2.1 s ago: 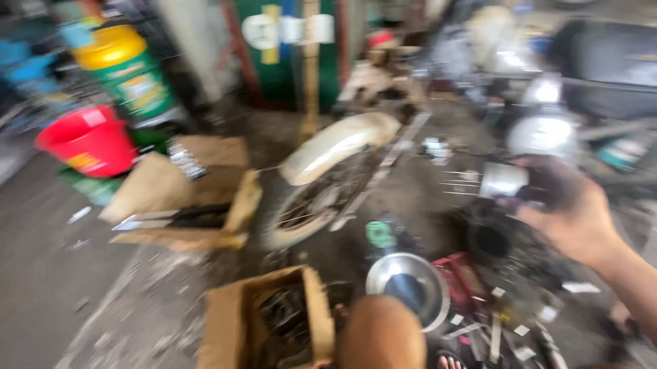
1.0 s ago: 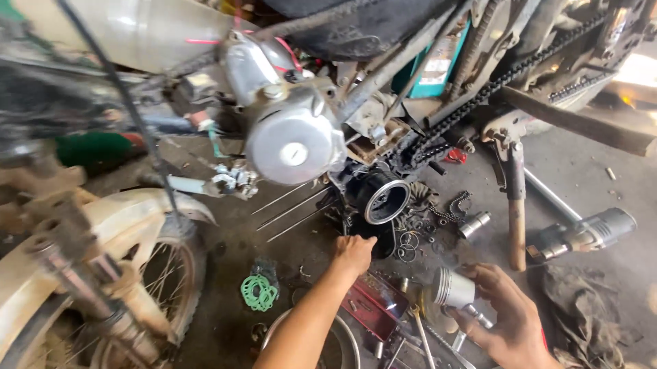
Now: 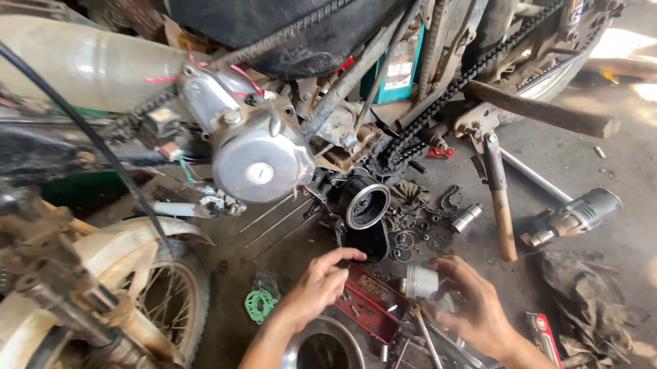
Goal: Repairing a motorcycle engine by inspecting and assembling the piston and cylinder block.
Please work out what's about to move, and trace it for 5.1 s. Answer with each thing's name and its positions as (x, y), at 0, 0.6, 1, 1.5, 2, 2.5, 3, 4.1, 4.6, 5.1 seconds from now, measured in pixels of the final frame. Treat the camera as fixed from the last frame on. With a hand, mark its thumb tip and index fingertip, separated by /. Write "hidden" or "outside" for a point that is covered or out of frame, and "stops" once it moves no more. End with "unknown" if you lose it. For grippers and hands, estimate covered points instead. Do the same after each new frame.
silver piston: (421, 281) (376, 317) (371, 325) (370, 332) (362, 343) (361, 347) (362, 352) (370, 342) (372, 340) (393, 319)
left hand: (344, 277)/(362, 259) (338, 348)/(361, 321) outside/(361, 347) outside/(360, 354) outside/(344, 328) outside/(341, 318) (347, 343)/(352, 324) (355, 360)/(354, 326) outside/(353, 317) (369, 331)/(353, 289)
right hand: (428, 305)/(431, 266) (389, 343)/(384, 296) (380, 354)/(374, 308) (379, 332)/(372, 333) outside/(367, 314) outside/(370, 335) outside/(369, 341) (394, 366)/(380, 327) (394, 365)/(381, 321) (400, 343)/(400, 304)

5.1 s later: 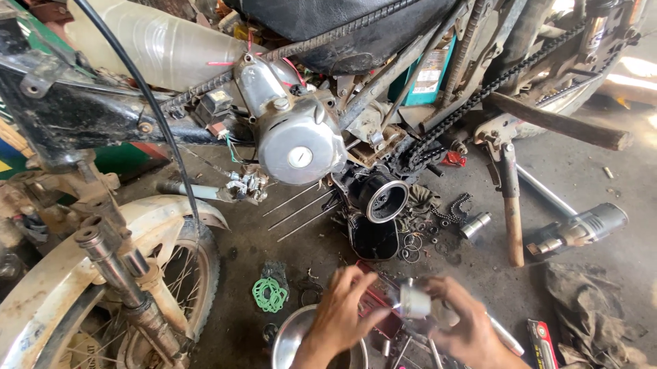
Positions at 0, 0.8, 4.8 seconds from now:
silver piston: (414, 302) (463, 281) hidden
left hand: (390, 313)/(373, 276) (399, 278)/(388, 242) unknown
right hand: (420, 326)/(422, 289) (469, 304)/(475, 268) unknown

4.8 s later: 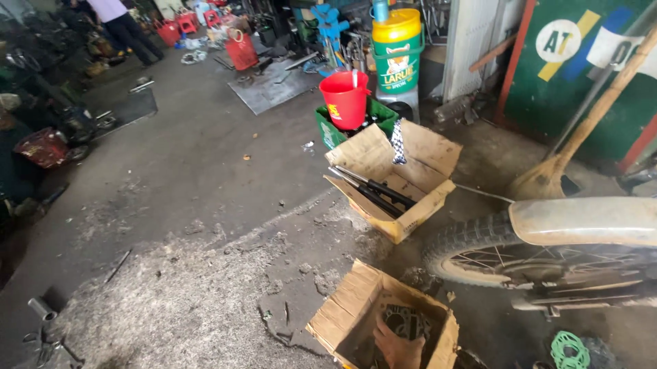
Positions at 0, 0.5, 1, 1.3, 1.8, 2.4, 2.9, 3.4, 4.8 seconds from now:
black finned cylinder block: hidden (398, 312) outside outside outside outside outside outside outside

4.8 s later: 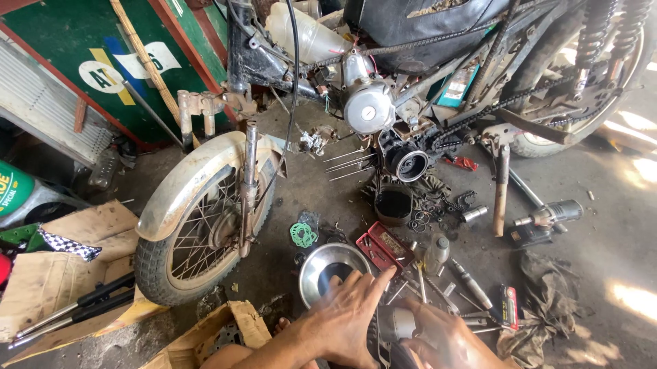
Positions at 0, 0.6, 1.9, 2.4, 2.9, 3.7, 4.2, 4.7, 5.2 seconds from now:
silver piston: (402, 322) (404, 322) (407, 294) (324, 255) (321, 247) hidden hidden hidden hidden
black finned cylinder block: (378, 330) (378, 331) (363, 311) (276, 268) (268, 259) (288, 258) stops
left hand: outside/(386, 267) outside/(384, 265) (355, 311)/(356, 250) (228, 266)/(266, 205) (247, 278)/(255, 198) (272, 275)/(263, 202) (276, 274)/(267, 206) (272, 273)/(267, 206) (275, 267)/(269, 208)
right hand: (409, 348)/(408, 313) (408, 348)/(405, 302) (418, 315)/(415, 274) unknown

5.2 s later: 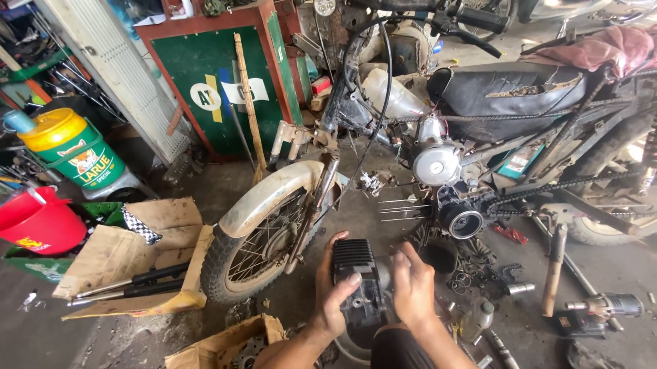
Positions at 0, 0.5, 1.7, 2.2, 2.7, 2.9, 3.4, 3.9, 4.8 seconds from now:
black finned cylinder block: (358, 281) (361, 283) (378, 317) (378, 324) (388, 318) (391, 293) (403, 310) (413, 327) (383, 328)
left hand: (355, 283)/(350, 232) (353, 284)/(352, 233) (367, 342)/(377, 266) (369, 305)/(373, 285) (380, 333)/(383, 279) (414, 332)/(366, 242) (395, 335)/(383, 251) (398, 349)/(400, 287) (354, 289)/(371, 290)

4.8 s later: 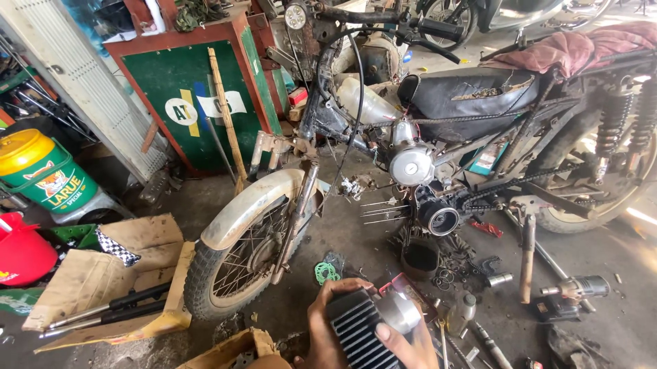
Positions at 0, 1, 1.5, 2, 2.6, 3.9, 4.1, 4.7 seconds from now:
black finned cylinder block: (368, 328) (372, 322) (355, 317) (347, 312) (352, 309) (355, 304) (355, 304) (345, 288)
left hand: (338, 291)/(354, 291) (353, 362)/(338, 269) (340, 355)/(326, 270) (334, 345)/(320, 264) (341, 341)/(340, 260) (346, 332)/(340, 256) (345, 334)/(344, 257) (337, 310)/(332, 246)
right hand: (383, 331)/(393, 296) (395, 318)/(387, 293) (407, 344)/(405, 305) unknown

